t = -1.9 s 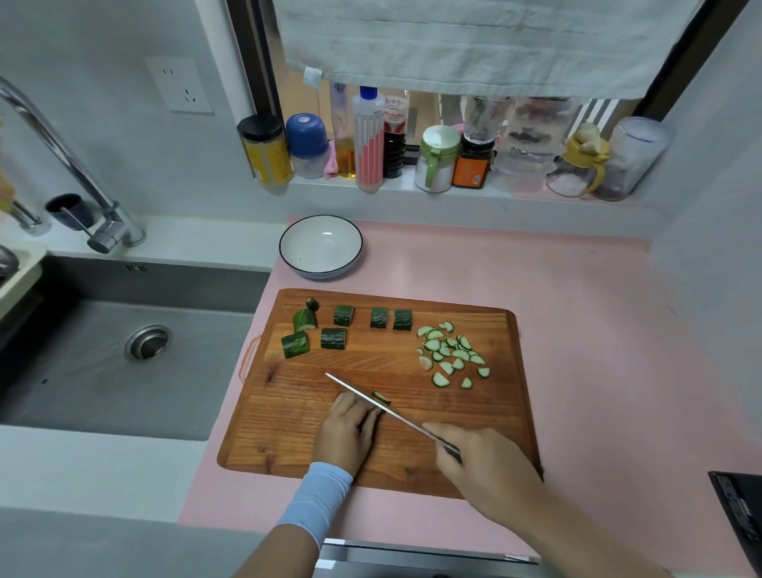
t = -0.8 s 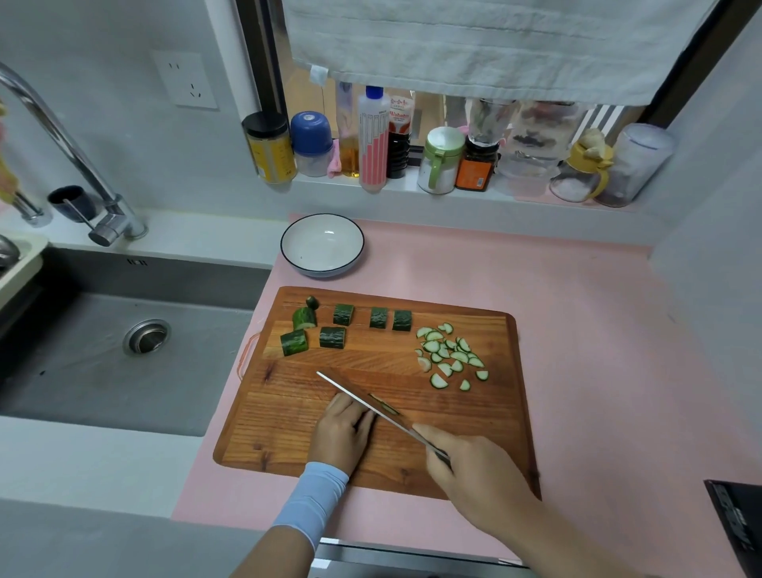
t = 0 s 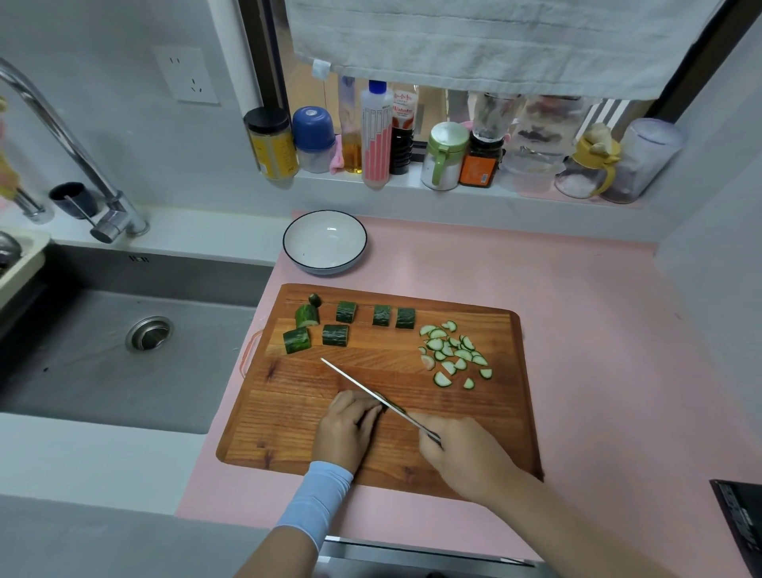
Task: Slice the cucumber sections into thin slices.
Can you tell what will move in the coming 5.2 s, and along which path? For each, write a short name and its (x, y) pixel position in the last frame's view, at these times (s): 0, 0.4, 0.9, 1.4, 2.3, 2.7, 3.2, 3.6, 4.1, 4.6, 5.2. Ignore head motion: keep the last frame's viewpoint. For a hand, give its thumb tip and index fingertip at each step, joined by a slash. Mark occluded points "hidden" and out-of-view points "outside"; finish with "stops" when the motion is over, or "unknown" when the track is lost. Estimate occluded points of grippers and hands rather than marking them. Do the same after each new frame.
steel cleaver: (381, 400) (362, 388) (402, 417) (377, 400) (397, 403) (386, 398) (364, 382) (375, 388) (395, 400) (394, 399) (385, 394)
right hand: (424, 430)/(399, 426) (406, 413)/(384, 404) (449, 450)/(421, 428) (420, 428)/(393, 416) (442, 437)/(437, 467) (431, 432)/(438, 458) (406, 413)/(420, 433) (416, 418)/(429, 440) (442, 435)/(458, 453) (440, 432)/(456, 454) (429, 424)/(445, 448)

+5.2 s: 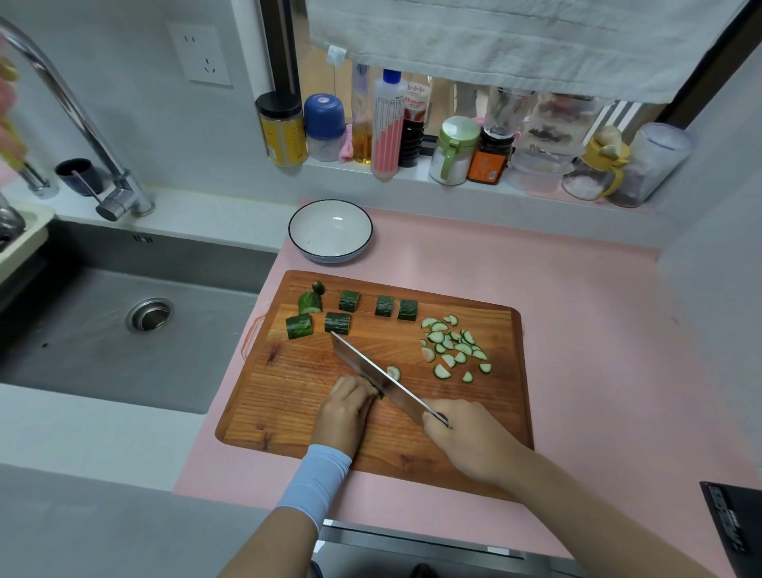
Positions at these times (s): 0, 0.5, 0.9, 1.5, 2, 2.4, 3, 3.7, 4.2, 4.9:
steel cleaver: (387, 381) (380, 378) (370, 372) (397, 338) (430, 389) (418, 394) (409, 390) (403, 387) (456, 343) (468, 314)
few thin cucumber slices: (393, 373) (393, 373) (393, 373) (393, 373) (419, 363) (428, 370) (422, 364) (406, 367) (397, 370) (405, 364)
left hand: (372, 388)/(374, 394) (370, 389)/(373, 394) (369, 393)/(373, 393) (376, 378)/(380, 376) (394, 368)/(406, 380) (399, 369)/(426, 369) (371, 339)/(402, 324) (326, 368)/(345, 362) (400, 390)/(393, 372) (403, 380)/(397, 344)
right hand: (428, 413)/(444, 437) (421, 407)/(436, 429) (410, 404)/(425, 421) (431, 368)/(443, 393) (448, 420)/(433, 386) (430, 408)/(415, 380) (429, 403)/(413, 378) (438, 419)/(434, 439) (489, 379)/(483, 400) (495, 352)/(496, 373)

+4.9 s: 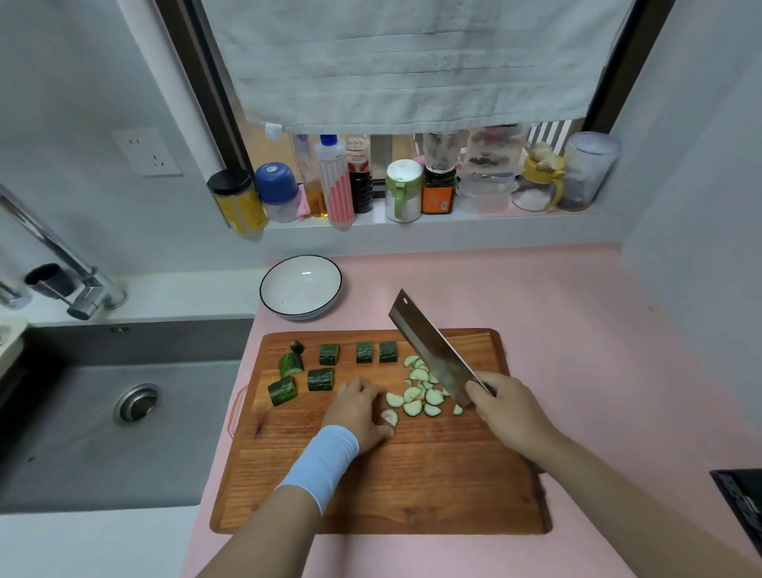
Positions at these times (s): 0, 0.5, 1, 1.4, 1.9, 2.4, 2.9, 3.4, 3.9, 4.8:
steel cleaver: (438, 352) (439, 357) (439, 346) (396, 374) (359, 432) (353, 440) (354, 448) (374, 404) (363, 435) (358, 439)
dark green cucumber section: (388, 352) (388, 352) (388, 354) (364, 416) (353, 448) (355, 447) (352, 456) (351, 451) (357, 443) (354, 451)
few thin cucumber slices: (393, 409) (412, 404) stops
left hand: (393, 426)/(382, 390) (405, 369)/(402, 368) (394, 354)/(389, 340) (373, 424)/(364, 402) (353, 460)/(345, 454) (357, 454)/(355, 448) (356, 452)/(355, 447) (366, 457)/(341, 437) (362, 458)/(352, 447) (357, 453)/(357, 445)
right hand: (473, 384)/(476, 407) (477, 393)/(484, 415) (473, 380)/(478, 401) (433, 403)/(436, 424) (405, 458)/(401, 480) (397, 462)/(378, 455) (401, 472)/(381, 456) (413, 434)/(406, 451) (402, 462)/(388, 468) (404, 462)/(386, 453)

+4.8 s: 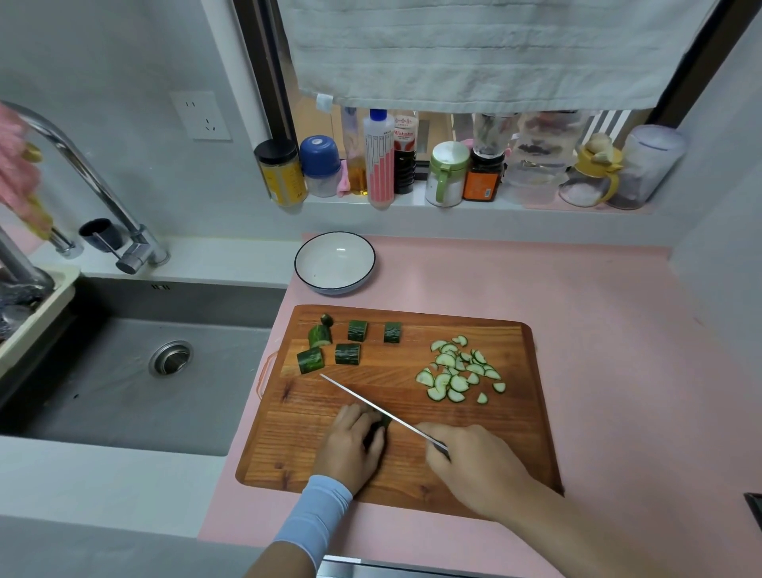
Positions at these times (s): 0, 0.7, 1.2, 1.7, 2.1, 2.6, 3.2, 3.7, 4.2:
steel cleaver: (385, 412) (369, 406) (373, 420) (396, 426) (357, 405) (374, 421) (368, 411) (360, 416) (387, 426)
right hand: (429, 440)/(412, 430) (413, 432)/(405, 435) (420, 446)/(402, 425) (443, 454)/(417, 439) (400, 432)/(379, 421) (424, 446)/(401, 432) (411, 438)/(390, 434) (410, 437)/(386, 421) (433, 451)/(404, 435)

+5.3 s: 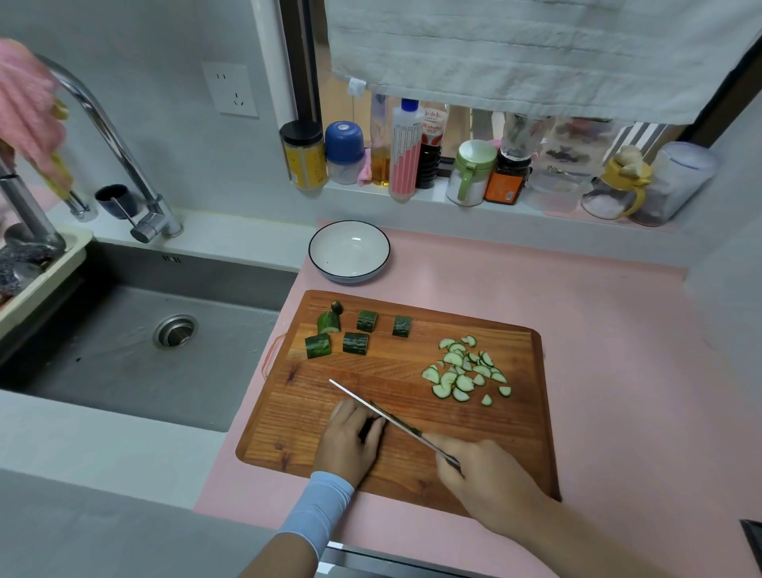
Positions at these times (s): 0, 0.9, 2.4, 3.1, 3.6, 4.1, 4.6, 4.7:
steel cleaver: (393, 420) (359, 401) (380, 413) (365, 393) (369, 389) (385, 412) (387, 406) (373, 403)
dark green cucumber section: (370, 423) (370, 423) (371, 424) (377, 416) stops
right hand: (440, 450)/(412, 430) (404, 428)/(382, 404) (426, 440)/(396, 426) (407, 425)/(393, 436) (409, 413)/(389, 422) (432, 430)/(409, 410) (434, 425)/(406, 410) (420, 423)/(395, 408)

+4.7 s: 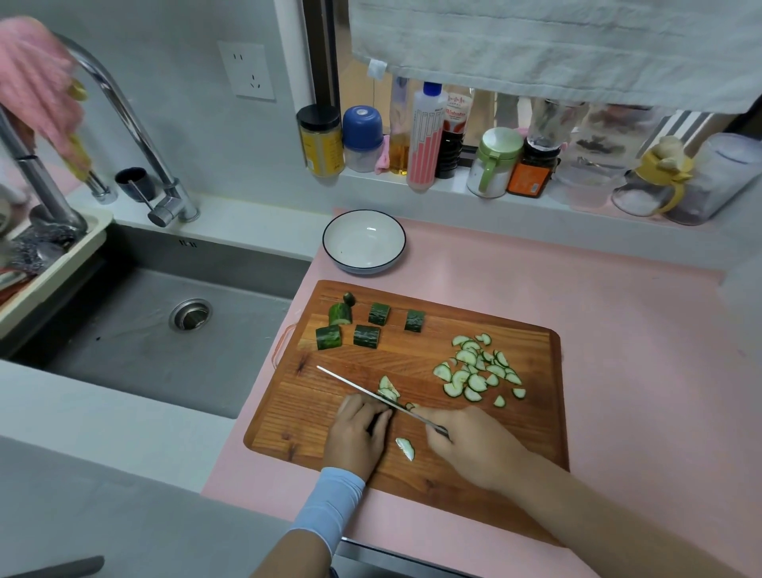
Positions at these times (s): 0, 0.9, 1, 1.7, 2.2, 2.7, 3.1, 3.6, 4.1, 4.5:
steel cleaver: (381, 399) (400, 412) (399, 407) (369, 392) (402, 408) (364, 382) (373, 389) (392, 401) (362, 383) (381, 395)
right hand: (428, 423)/(404, 405) (449, 435)/(422, 421) (448, 431)/(419, 426) (415, 415)/(392, 402) (452, 430)/(435, 433) (409, 410)/(414, 430) (420, 413)/(400, 415) (441, 422)/(420, 423) (408, 407)/(409, 427) (429, 418)/(413, 419)

